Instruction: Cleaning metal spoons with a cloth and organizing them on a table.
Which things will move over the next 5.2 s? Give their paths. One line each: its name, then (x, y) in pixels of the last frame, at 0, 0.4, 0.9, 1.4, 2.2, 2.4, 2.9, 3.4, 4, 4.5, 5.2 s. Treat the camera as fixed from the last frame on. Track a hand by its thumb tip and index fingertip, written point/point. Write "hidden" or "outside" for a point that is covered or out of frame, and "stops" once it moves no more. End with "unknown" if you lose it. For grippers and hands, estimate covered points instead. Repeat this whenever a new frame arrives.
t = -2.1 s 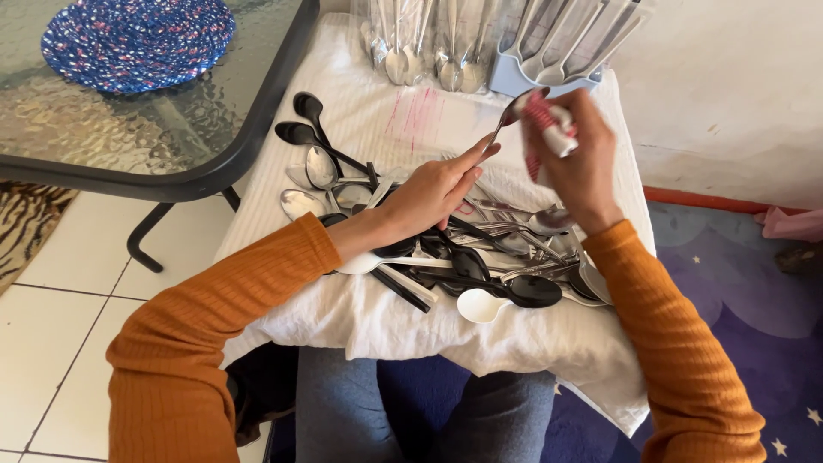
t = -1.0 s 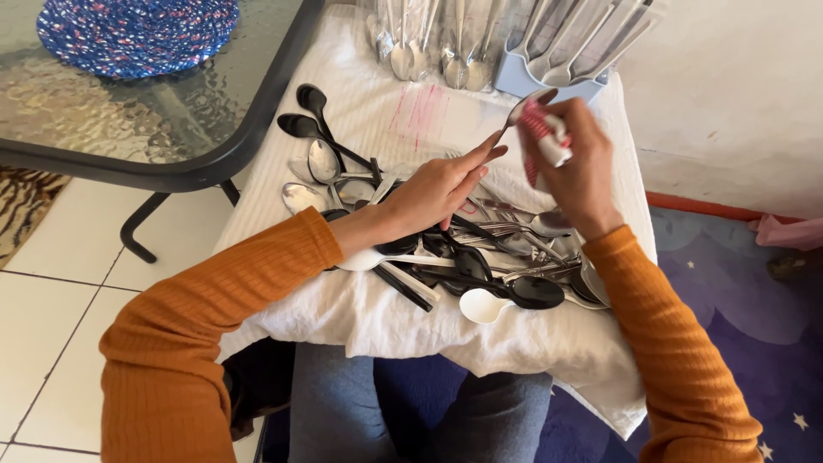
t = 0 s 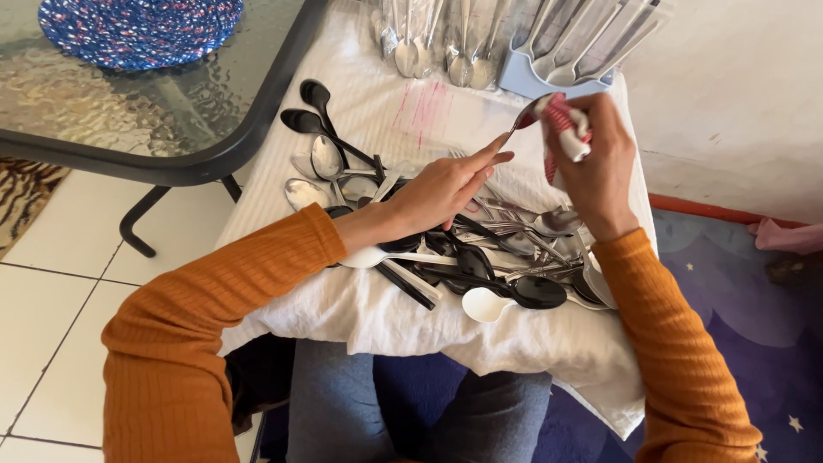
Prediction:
metal spoon: (507, 138) (507, 139) (500, 117) (491, 111) (508, 134) (509, 137) (507, 137) (502, 132) (491, 122) (496, 134) (498, 137)
red and white checked cloth: (563, 131) (565, 129) (515, 153) (481, 181) (556, 127) (559, 129) (550, 137) (566, 130) (570, 135) (565, 132) (553, 138)
left hand: (481, 171)/(507, 131) (483, 173)/(508, 134) (487, 130)/(503, 116) (468, 107)/(496, 98) (493, 182)/(513, 130) (490, 186)/(515, 131) (483, 184)/(512, 132) (473, 172)/(510, 123) (481, 142)/(496, 118) (477, 149)/(504, 126) (482, 154)/(508, 131)
right hand: (543, 125)/(567, 101) (545, 121)/(569, 98) (494, 146)/(500, 131) (466, 182)/(465, 162) (540, 119)/(555, 97) (541, 122)/(558, 97) (528, 132)/(542, 109) (551, 118)/(568, 96) (557, 119)/(568, 105) (554, 118)/(563, 99) (546, 126)/(537, 112)

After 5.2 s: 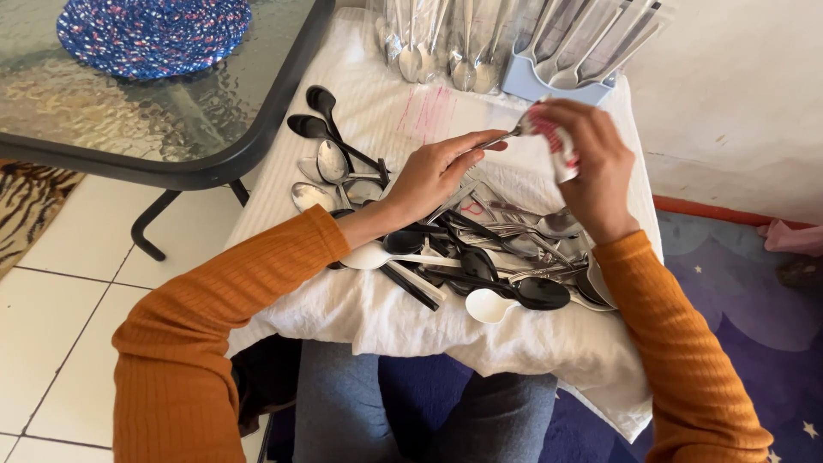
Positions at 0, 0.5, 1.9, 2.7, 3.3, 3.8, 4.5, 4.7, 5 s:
metal spoon: (499, 139) (499, 141) (502, 130) (475, 120) (496, 122) (512, 143) (508, 144) (499, 140) (507, 148)
red and white checked cloth: (554, 139) (555, 135) (550, 141) (480, 194) (508, 165) (568, 129) (574, 133) (553, 144) (579, 129)
left hand: (483, 156)/(509, 133) (481, 152)/(507, 133) (489, 156)/(505, 124) (437, 96)/(485, 96) (487, 137)/(505, 111) (489, 179)/(521, 137) (470, 173)/(508, 142) (466, 170)/(504, 138) (471, 175)/(509, 147)
right hand: (546, 128)/(537, 114) (557, 126)/(544, 104) (536, 124)/(547, 103) (472, 183)/(460, 167) (500, 161)/(496, 135) (565, 110)/(567, 93) (570, 113)/(574, 95) (549, 133)/(547, 114) (574, 108)/(582, 89)

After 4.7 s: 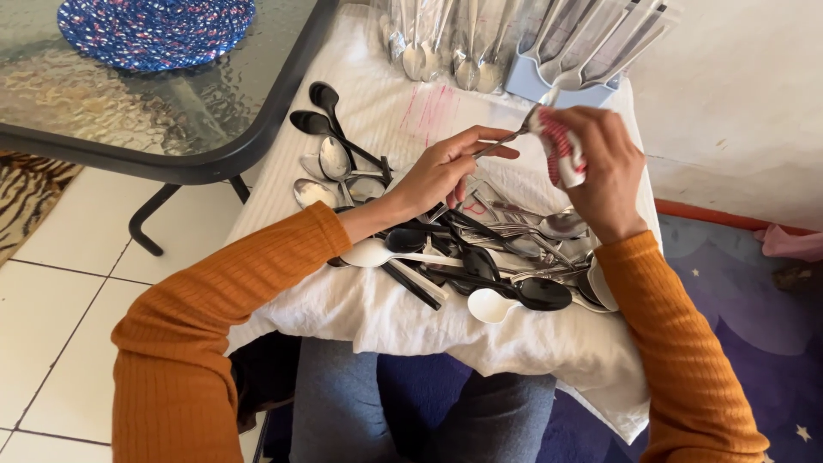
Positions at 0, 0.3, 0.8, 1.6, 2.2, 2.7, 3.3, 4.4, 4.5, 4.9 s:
metal spoon: (504, 140) (512, 148) (508, 145) (493, 127) (502, 142) stops
red and white checked cloth: (558, 145) (585, 131) (576, 132) (566, 142) (542, 150) (539, 149) (560, 141) stops
left hand: (470, 169)/(509, 138) (475, 175)/(514, 147) (473, 170)/(515, 141) (484, 143)/(495, 128) (496, 169)/(506, 148) stops
right hand: (554, 134)/(553, 115) (580, 109)/(589, 90) (566, 114)/(573, 96) (560, 124)/(572, 106) (534, 145)/(548, 121) (531, 145)/(539, 122) (549, 135)/(565, 106) stops

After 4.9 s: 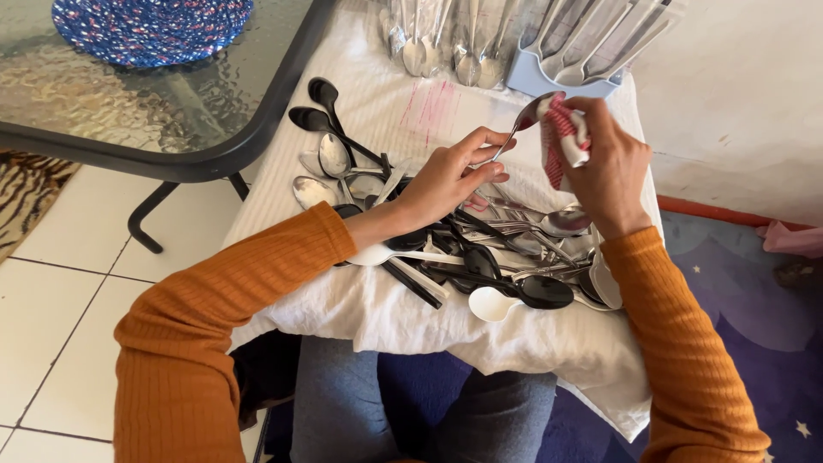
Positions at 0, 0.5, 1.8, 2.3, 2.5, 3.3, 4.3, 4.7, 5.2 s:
metal spoon: (507, 140) (507, 142) (506, 136) (492, 127) (497, 126) (510, 136) (503, 121) (507, 178) (498, 190)
red and white checked cloth: (563, 136) (550, 144) (545, 147) (485, 195) (508, 171) (560, 134) (546, 174) (525, 209) (525, 209)
clear plastic sleeve: hidden hidden hidden hidden hidden hidden hidden (511, 129) (520, 154)
left hand: (501, 169)/(514, 144) (502, 169)/(515, 145) (496, 155)/(513, 138) (477, 119)/(504, 109) (486, 135)/(503, 118) (489, 162)/(519, 128) (487, 139)/(512, 114) (489, 177)/(507, 172) (484, 190)/(495, 189)
right hand: (555, 131)/(568, 104) (542, 136)/(548, 116) (535, 139)/(541, 116) (476, 194)/(472, 178) (494, 165)/(492, 142) (551, 125)/(560, 100) (544, 136)/(544, 126) (564, 138)/(555, 131) (546, 157)/(549, 153)

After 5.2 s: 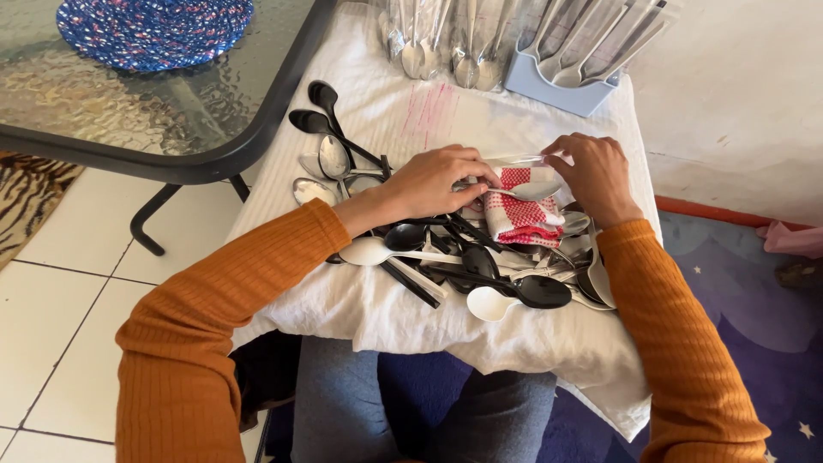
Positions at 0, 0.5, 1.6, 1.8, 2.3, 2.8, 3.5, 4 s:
metal spoon: (495, 190) (500, 190) (500, 190) (500, 190) (480, 187) (480, 176) (599, 103) (570, 119)
clear plastic sleeve: (517, 154) (530, 112) (516, 132) (509, 132) (476, 94) (481, 96) (485, 123) (484, 123)
left hand: (482, 190)/(493, 190) (499, 137)/(504, 123) (497, 156)/(514, 143) (507, 155)/(517, 130) (471, 100)/(470, 88) (474, 101)/(473, 91) (485, 129)/(484, 119) (485, 133)/(485, 115)
right hand: (544, 157)/(547, 154) (569, 114)/(567, 110) (537, 136)/(540, 130) (521, 143)/(526, 130) (482, 194)/(488, 177) (491, 178)/(491, 171) (628, 97)/(624, 97) (585, 119)/(586, 115)

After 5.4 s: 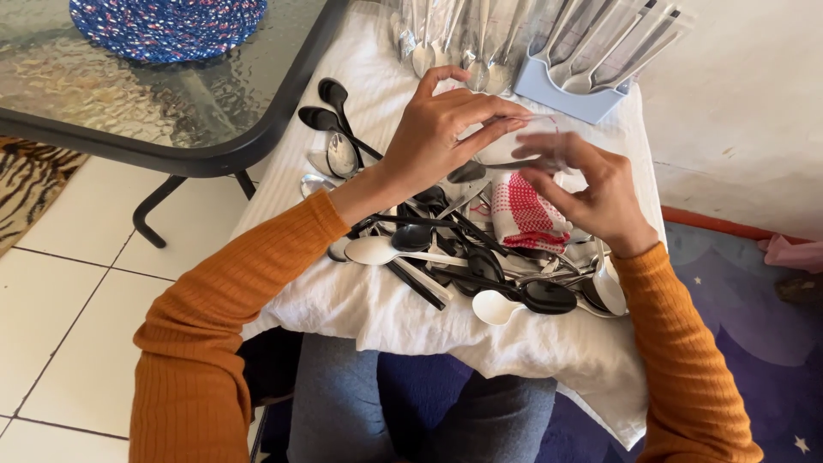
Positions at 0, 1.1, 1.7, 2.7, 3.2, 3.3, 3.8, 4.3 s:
metal spoon: (512, 165) (584, 121) (566, 127) (527, 131) (520, 142) (517, 142) (516, 146) (508, 149)
clear plastic sleeve: (521, 132) (614, 97) (625, 88) (623, 102) (561, 139) (558, 139) (545, 145) (534, 149)
left hand: (518, 124)/(523, 113) (496, 150)/(509, 133) (497, 137)/(508, 123) (485, 108)/(490, 60) (471, 131)/(482, 110) (469, 133)/(480, 113) (483, 163)/(485, 156) (474, 205)/(478, 186)
right hand: (524, 175)/(523, 146) (702, 78)/(664, 78) (707, 64)/(711, 74) (584, 104)/(576, 109) (584, 125)/(562, 127) (579, 132)/(556, 129) (598, 117)/(583, 112) (560, 134)/(564, 123)

